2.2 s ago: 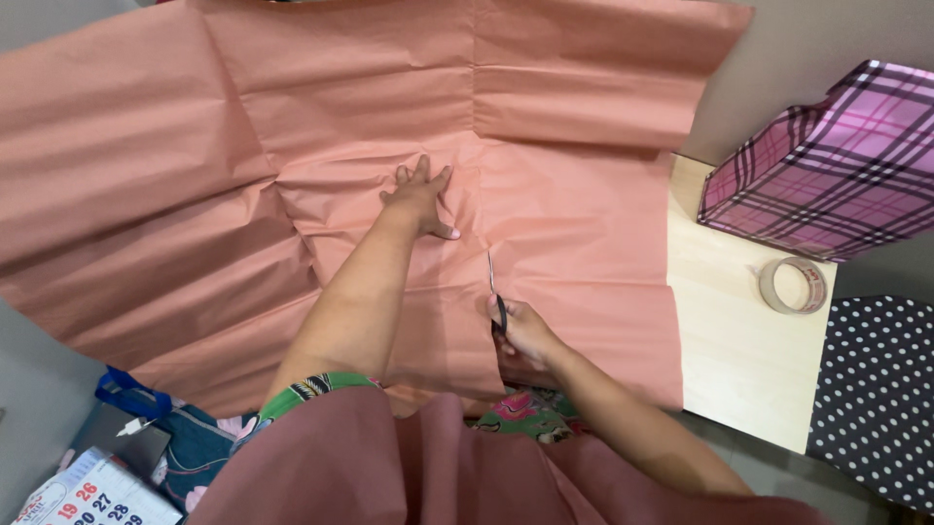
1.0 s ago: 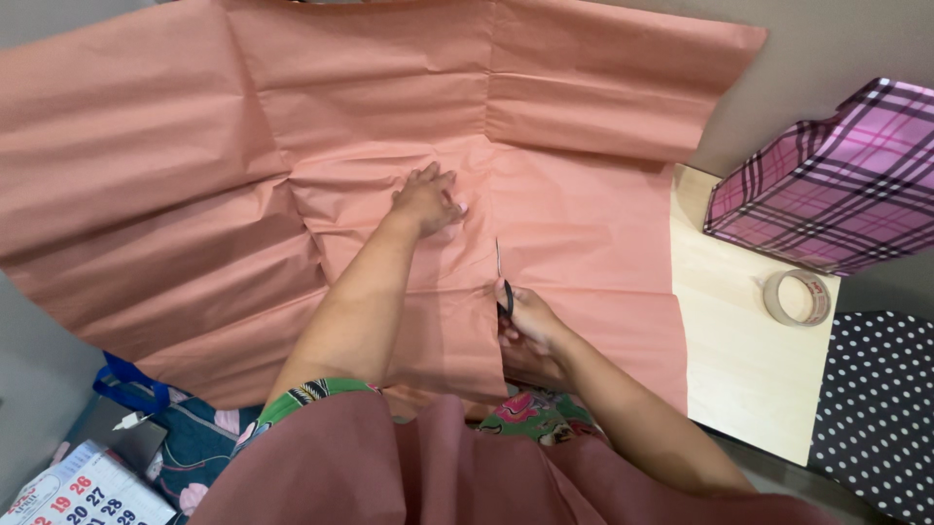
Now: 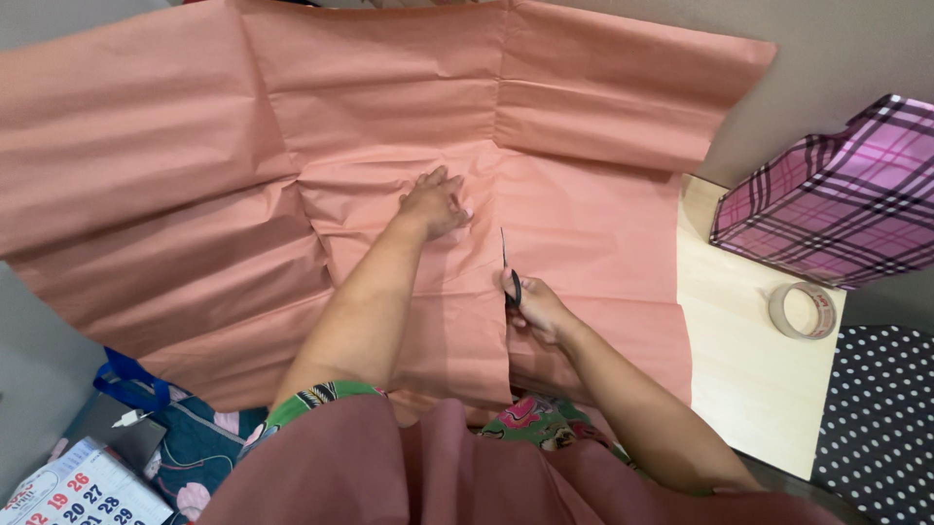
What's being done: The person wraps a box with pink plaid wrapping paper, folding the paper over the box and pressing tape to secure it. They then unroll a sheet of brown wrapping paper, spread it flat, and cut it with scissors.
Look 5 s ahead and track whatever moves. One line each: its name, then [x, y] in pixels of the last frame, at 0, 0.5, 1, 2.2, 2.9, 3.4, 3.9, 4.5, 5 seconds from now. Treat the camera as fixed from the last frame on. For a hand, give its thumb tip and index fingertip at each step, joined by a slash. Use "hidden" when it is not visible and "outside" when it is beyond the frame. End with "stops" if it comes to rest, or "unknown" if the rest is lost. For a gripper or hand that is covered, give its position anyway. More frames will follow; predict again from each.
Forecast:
large pinkish-brown wrapping paper sheet: [372, 190] [374, 191] [374, 190] [372, 189] [372, 191] [371, 202] [370, 202] [405, 181] [406, 165]
black-handled scissors: [511, 271] [511, 260] [509, 249] [506, 225] [503, 214] [502, 239] stops
left hand: [470, 219]/[459, 175] [472, 218]/[460, 176] [472, 217]/[460, 175] [473, 224]/[459, 175] [470, 229]/[457, 176] [466, 231]/[454, 192] [467, 228]/[462, 190] [462, 36]/outside outside
right hand: [505, 268]/[511, 298] [506, 253]/[508, 284] [503, 241]/[502, 274] [500, 216]/[505, 248] [494, 206]/[503, 240] [493, 232]/[499, 273] [498, 233]/[494, 275] stops

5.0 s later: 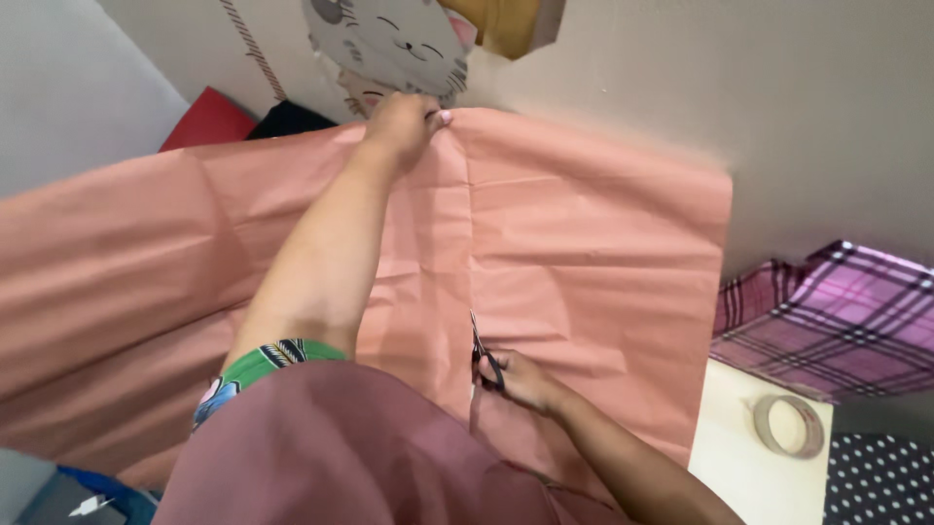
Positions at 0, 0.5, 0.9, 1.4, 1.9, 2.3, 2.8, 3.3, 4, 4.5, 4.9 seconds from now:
large pinkish-brown wrapping paper sheet: [388, 284] [382, 289] [372, 283] [371, 281] [367, 283] [365, 283] [361, 280] [360, 278] [355, 272] [352, 270] [347, 270]
black-handled scissors: [482, 351] [485, 342] [480, 338] [483, 327] [482, 319] [480, 307] [477, 289] [476, 272] [473, 244] [473, 226] [470, 212]
left hand: [450, 115]/[436, 121] [458, 101]/[446, 102] [459, 99]/[450, 99] [457, 94]/[450, 96] [457, 93]/[451, 91] [456, 91]/[450, 91] [452, 86]/[447, 87] [451, 84]/[445, 83] [445, 73]/[440, 78] [440, 65]/[436, 70] [437, 63]/[433, 68]
right hand: [481, 358]/[477, 384] [477, 348]/[478, 369] [468, 345]/[476, 368] [472, 337]/[473, 353] [471, 326]/[475, 345] [469, 313]/[473, 333] [466, 295]/[469, 316] [465, 276]/[465, 297] [462, 246]/[471, 272] [460, 229]/[466, 255] [458, 216]/[465, 242]

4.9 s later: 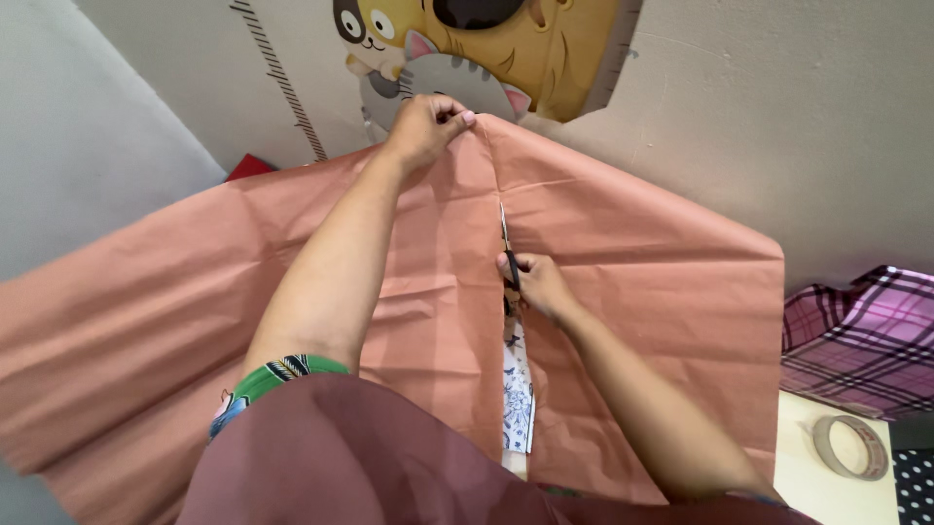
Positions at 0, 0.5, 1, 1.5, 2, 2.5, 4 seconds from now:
black-handled scissors: [509, 252] [504, 242] [502, 230] [496, 217] [496, 207] [494, 192] [491, 160]
right hand: [498, 257]/[506, 283] [494, 248]/[502, 273] [489, 237]/[503, 262] [484, 222]/[495, 247] [483, 211]/[495, 241] [479, 193]/[494, 225] [477, 164]/[490, 195]

